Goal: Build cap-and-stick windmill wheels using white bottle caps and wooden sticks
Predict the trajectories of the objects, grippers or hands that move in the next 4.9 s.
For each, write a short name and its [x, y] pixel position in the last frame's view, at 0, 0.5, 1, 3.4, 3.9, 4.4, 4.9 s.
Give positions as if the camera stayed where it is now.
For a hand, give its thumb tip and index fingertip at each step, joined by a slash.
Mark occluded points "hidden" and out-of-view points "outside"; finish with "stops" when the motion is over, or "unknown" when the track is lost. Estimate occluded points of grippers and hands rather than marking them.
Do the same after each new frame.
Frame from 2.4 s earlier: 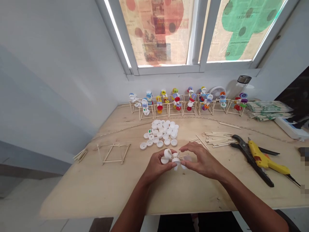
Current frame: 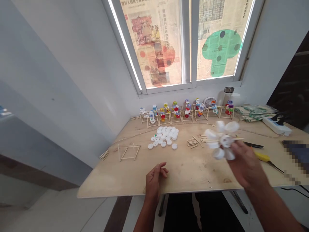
white cap-and-stick windmill wheel: [223, 140] [187, 160] [188, 155] [168, 154] [167, 153] [169, 154] [172, 155]
left hand: [160, 165]/[166, 166] [187, 180]/[182, 160] [166, 162]/[167, 154] [167, 155]/[166, 153] [167, 155]/[167, 153] [169, 156]/[169, 153] [174, 159]/[174, 154]
right hand: [233, 141]/[230, 140] [193, 160]/[192, 157] [192, 157]/[192, 154] unknown

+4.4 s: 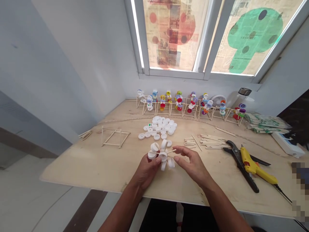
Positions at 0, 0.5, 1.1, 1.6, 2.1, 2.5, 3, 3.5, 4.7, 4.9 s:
white cap-and-stick windmill wheel: [163, 155] [166, 157] [168, 154] [164, 151] [163, 151] [161, 151] [154, 146] stops
yellow hot glue gun: [251, 164] [251, 164] [251, 164] [247, 159] [248, 161] [240, 155] [195, 145] [182, 155] stops
left hand: [163, 159]/[163, 153] [168, 164]/[169, 155] [170, 160]/[171, 153] [165, 154]/[164, 151] [165, 155]/[162, 151] [163, 154]/[160, 150] [156, 150]/[154, 146] [155, 148]/[152, 143] [160, 151]/[154, 144] [160, 151]/[154, 145]
right hand: [174, 157]/[172, 149] [169, 161]/[168, 155] [175, 156]/[174, 149] [251, 168]/[248, 160] [257, 171]/[252, 161] [233, 161]/[233, 155] [188, 150]/[186, 148] [178, 159]/[179, 161] [177, 159]/[184, 164] [177, 158]/[184, 164]

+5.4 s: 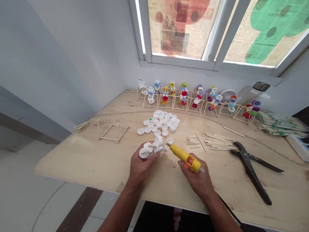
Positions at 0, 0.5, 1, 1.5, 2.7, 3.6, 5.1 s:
yellow hot glue gun: [186, 159] [186, 159] [187, 157] [189, 155] hidden [261, 170] [262, 170]
white bottle cap: [170, 141] [170, 141] [170, 141] [170, 141] [170, 141] [170, 141] [177, 146]

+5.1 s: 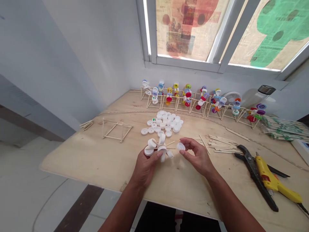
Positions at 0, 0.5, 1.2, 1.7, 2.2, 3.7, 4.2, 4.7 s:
white cap-and-stick windmill wheel: [160, 149] [162, 150] [165, 151] [165, 153] [166, 154] [169, 158] [161, 151] [160, 150]
white bottle cap: [181, 147] [179, 149] [179, 151] [179, 152] [179, 152] [182, 156] [173, 150] [173, 149]
left hand: [163, 152]/[161, 146] [165, 156]/[160, 147] [167, 158]/[163, 148] [168, 159]/[163, 149] [168, 160]/[164, 149] [172, 166]/[169, 156] [161, 154]/[159, 148] [160, 153]/[157, 147]
right hand: [180, 151]/[179, 141] [180, 153]/[178, 142] [179, 156]/[176, 144] [178, 157]/[176, 144] [178, 158]/[175, 144] [183, 160]/[177, 150] [186, 149]/[182, 143] [186, 147]/[182, 142]

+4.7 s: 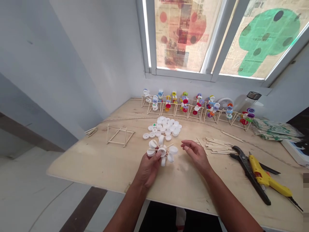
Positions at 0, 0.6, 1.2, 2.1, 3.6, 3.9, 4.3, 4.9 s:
white cap-and-stick windmill wheel: [162, 151] [167, 156] [153, 149] [151, 148] [157, 148] [157, 149] [155, 149] [155, 155]
white bottle cap: [168, 137] [168, 137] [168, 137] [174, 152] [174, 158] stops
left hand: [161, 153]/[159, 148] [169, 160]/[169, 153] [153, 148]/[152, 146] [151, 147]/[151, 146] [155, 149]/[154, 148] [154, 148]/[153, 148] [153, 148]/[153, 146] [152, 155]/[152, 154]
right hand: [184, 147]/[181, 143] [171, 158]/[172, 156] [176, 145]/[174, 142] [175, 157]/[173, 151] outside [185, 188]/[185, 173] [166, 217]/[159, 210] [191, 188]/[185, 174]

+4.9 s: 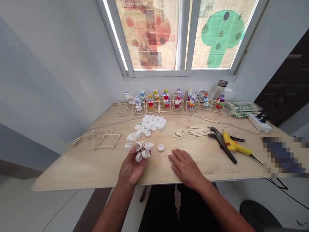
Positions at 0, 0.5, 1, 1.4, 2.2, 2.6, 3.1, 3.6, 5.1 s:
white cap-and-stick windmill wheel: [139, 146] [145, 145] [145, 147] [145, 148] [152, 119] [145, 120] [145, 120] [147, 120] [148, 121]
yellow hot glue gun: [230, 142] [230, 142] [230, 142] [230, 142] [197, 122] [179, 111] [169, 119] [168, 125] [168, 127]
left hand: [137, 146]/[136, 145] [143, 146]/[142, 145] [143, 149]/[143, 146] [145, 147]/[143, 146] [155, 121]/[153, 119] [148, 121]/[146, 119] [148, 120]/[145, 118] [150, 121]/[145, 119] [151, 123]/[146, 121]
right hand: [175, 165]/[170, 157] [234, 209]/[230, 193] [231, 195]/[224, 182] [238, 151]/[236, 142] unknown

